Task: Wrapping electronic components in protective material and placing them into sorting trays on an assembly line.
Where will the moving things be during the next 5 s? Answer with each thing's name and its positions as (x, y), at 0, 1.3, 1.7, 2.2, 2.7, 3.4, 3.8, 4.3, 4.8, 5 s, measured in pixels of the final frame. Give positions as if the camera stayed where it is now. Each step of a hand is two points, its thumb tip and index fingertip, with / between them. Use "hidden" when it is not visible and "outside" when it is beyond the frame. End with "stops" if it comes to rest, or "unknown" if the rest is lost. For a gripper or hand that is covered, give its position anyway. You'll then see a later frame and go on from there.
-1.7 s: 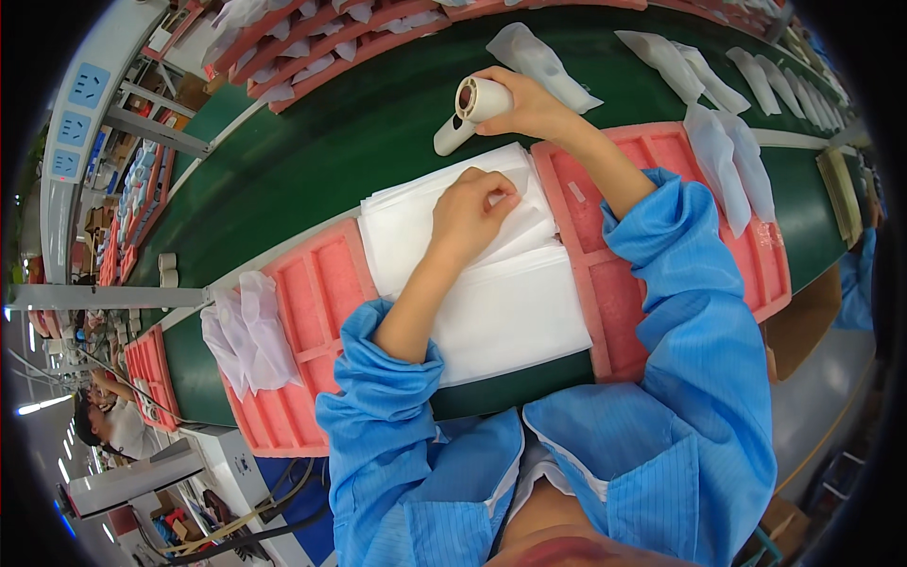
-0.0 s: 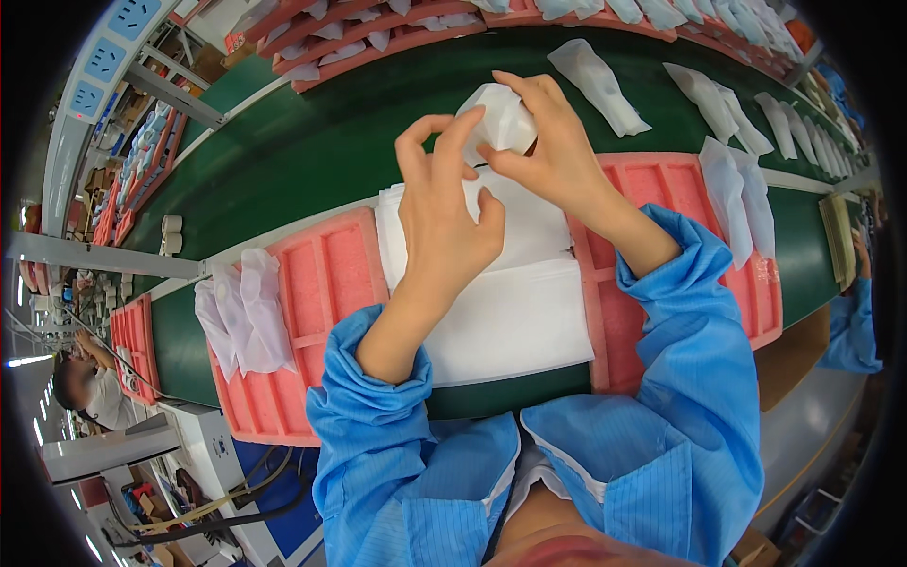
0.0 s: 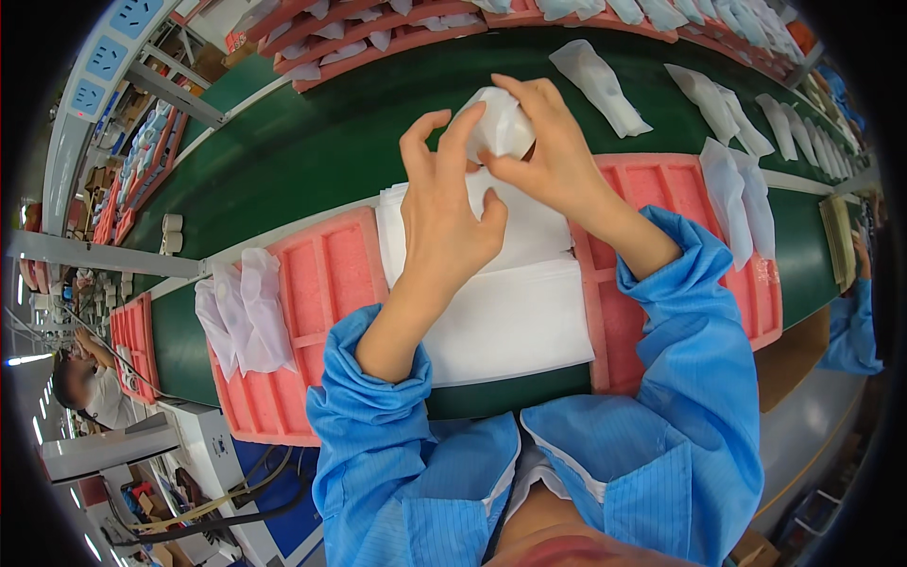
white handheld fan: (500, 125) (439, 146) (530, 74) (563, 88) stops
white protective sleeve: (492, 122) (429, 143) (527, 72) (563, 88) stops
left hand: (489, 183)/(482, 118) (371, 129)/(363, 136) (491, 167)/(475, 156) (519, 213)/(503, 205) (522, 208)/(512, 200) (522, 208)/(510, 200) (528, 214)/(512, 197) (358, 154)/(340, 143) (205, 211)/(185, 220) (211, 214)/(180, 222)
right hand: (493, 158)/(491, 80) (471, 198)/(470, 163) (543, 110)/(555, 75) (528, 130)/(522, 113) (520, 134)/(513, 127) (521, 136)/(512, 130) (523, 135)/(513, 128) (529, 133)/(522, 128) (535, 143)/(525, 138) (531, 145)/(522, 140)

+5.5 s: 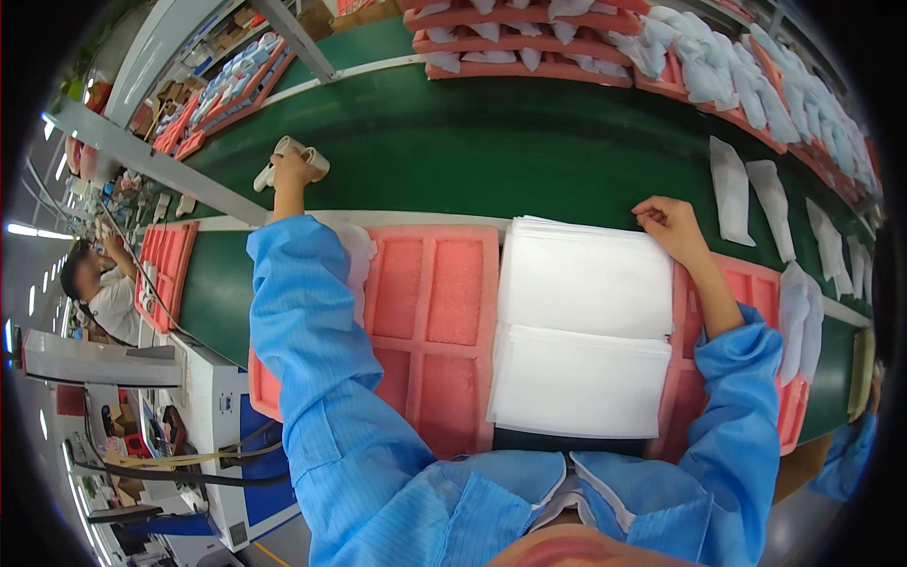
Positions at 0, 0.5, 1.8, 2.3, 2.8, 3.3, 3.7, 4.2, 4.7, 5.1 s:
white handheld fan: (309, 162) (595, 166) (699, 181) (753, 214) (719, 254) (677, 254) (710, 203) (732, 201) (715, 225) (679, 236)
white protective sleeve: hidden (598, 273) (602, 278) (623, 274) (624, 250) (541, 195) (568, 167) (537, 157) (625, 197) (647, 187)
left hand: (329, 168)/(306, 145) (515, 172)/(518, 107) (646, 285)/(641, 278) (641, 235)/(637, 235) (620, 200)/(620, 205) (611, 197)/(603, 184) (570, 158)/(558, 147) (569, 161)/(557, 159) (603, 180)/(600, 188) (630, 197)/(628, 190)
right hand: (648, 219)/(643, 212) (641, 212)/(647, 181) (683, 197)/(692, 160) (755, 238)/(779, 198) (717, 275)/(728, 228) (671, 267)/(672, 225) (708, 223)/(710, 179) (712, 214)/(719, 169) (692, 231)/(702, 183) (642, 237)/(657, 175)

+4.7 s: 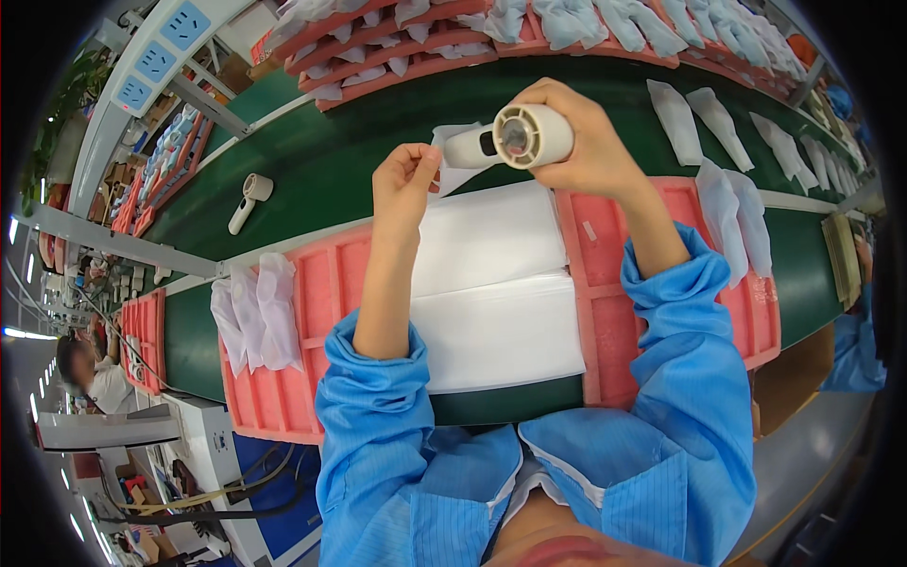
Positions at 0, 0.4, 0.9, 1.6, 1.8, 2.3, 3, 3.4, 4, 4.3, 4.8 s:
white handheld fan: (507, 140) (479, 166) (511, 142) (467, 136) (463, 157) (467, 149) (601, 110) stops
white protective sleeve: (456, 156) (449, 139) (507, 140) (473, 133) (466, 153) (467, 149) (601, 110) stops
white handheld fan: (251, 198) (251, 198) (251, 198) (251, 198) (251, 198) (251, 198) (343, 164) (523, 138) (527, 143) (523, 137) (470, 170)
white protective sleeve: hidden hidden hidden hidden hidden hidden (488, 236) (488, 236) (484, 239) (500, 238) (466, 187)
left hand: (439, 150)/(443, 158) (435, 154)/(435, 149) (480, 198)/(497, 152) (457, 176)/(413, 129) (486, 187)/(453, 170) (406, 131)/(397, 136) (365, 172)/(348, 149) (500, 158)/(471, 132) (531, 228)/(519, 222) (517, 213)/(514, 214) (449, 157)/(450, 161)
right hand: (531, 160)/(517, 112) (491, 185)/(471, 124) (508, 166)/(507, 101) (506, 186)/(500, 145) (504, 195)/(497, 144) (511, 188)/(506, 164) (547, 133)/(547, 95) (501, 168)/(501, 127) (524, 164)/(513, 126) (547, 156)/(526, 111) (573, 175)/(544, 117)

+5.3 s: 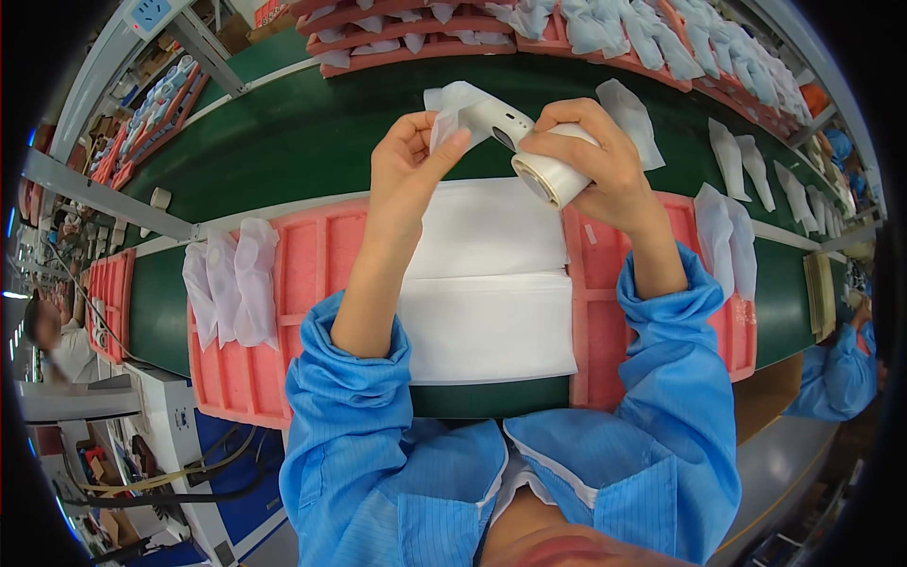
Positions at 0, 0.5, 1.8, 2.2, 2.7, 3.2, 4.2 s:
white handheld fan: (522, 145) (500, 162) (518, 158) (472, 166) (489, 125) (522, 105) (583, 120)
white protective sleeve: (453, 113) (407, 127) (506, 156) (487, 160) (499, 126) (522, 105) (583, 120)
left hand: (452, 126)/(447, 122) (468, 143)/(475, 130) (518, 187)/(499, 112) (473, 191)/(428, 98) (495, 171)/(470, 163) (474, 162)/(460, 150) (516, 227)/(499, 221)
right hand: (538, 177)/(524, 147) (507, 189)/(508, 112) (505, 197)/(514, 114) (486, 233)/(477, 170) (503, 186)/(509, 148) (542, 154)/(557, 133) (529, 166)/(526, 161)

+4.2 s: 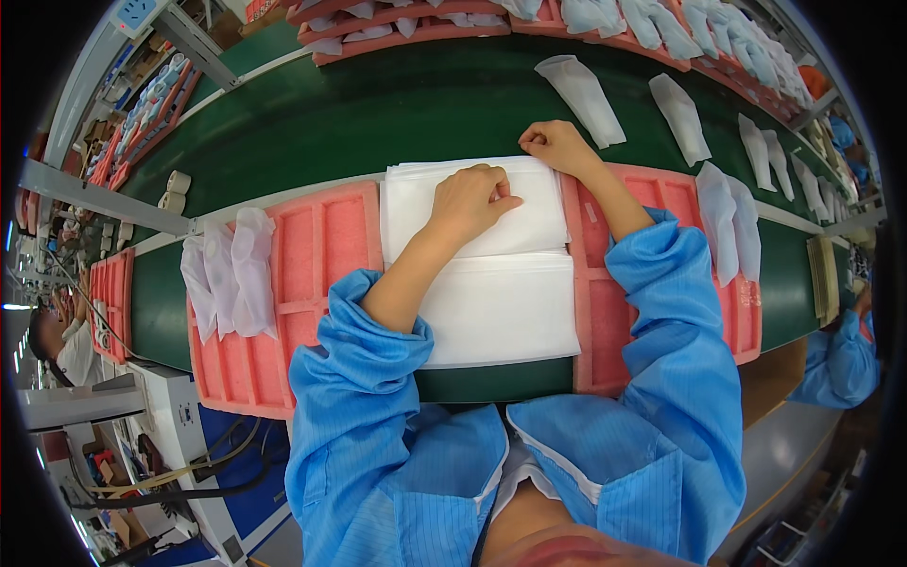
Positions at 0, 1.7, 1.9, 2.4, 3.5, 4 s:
white handheld fan: (581, 98) (605, 94) (606, 92) (609, 92) (635, 106) (635, 106)
white protective sleeve: (581, 98) (605, 94) (606, 92) (609, 92) (635, 106) (635, 106)
white handheld fan: (179, 183) (179, 183) (179, 183) (179, 183) (207, 168) (252, 158)
left hand: (515, 206)/(497, 201) (517, 202)/(499, 199) (515, 202)/(498, 197) (516, 199)/(503, 189) (229, 184)/(193, 172) (261, 166)/(240, 132)
right hand: (527, 145)/(524, 140) (601, 128)/(614, 98) (608, 126)/(615, 98) (604, 104)/(606, 82) (615, 119)/(611, 102) (595, 107)/(592, 91)

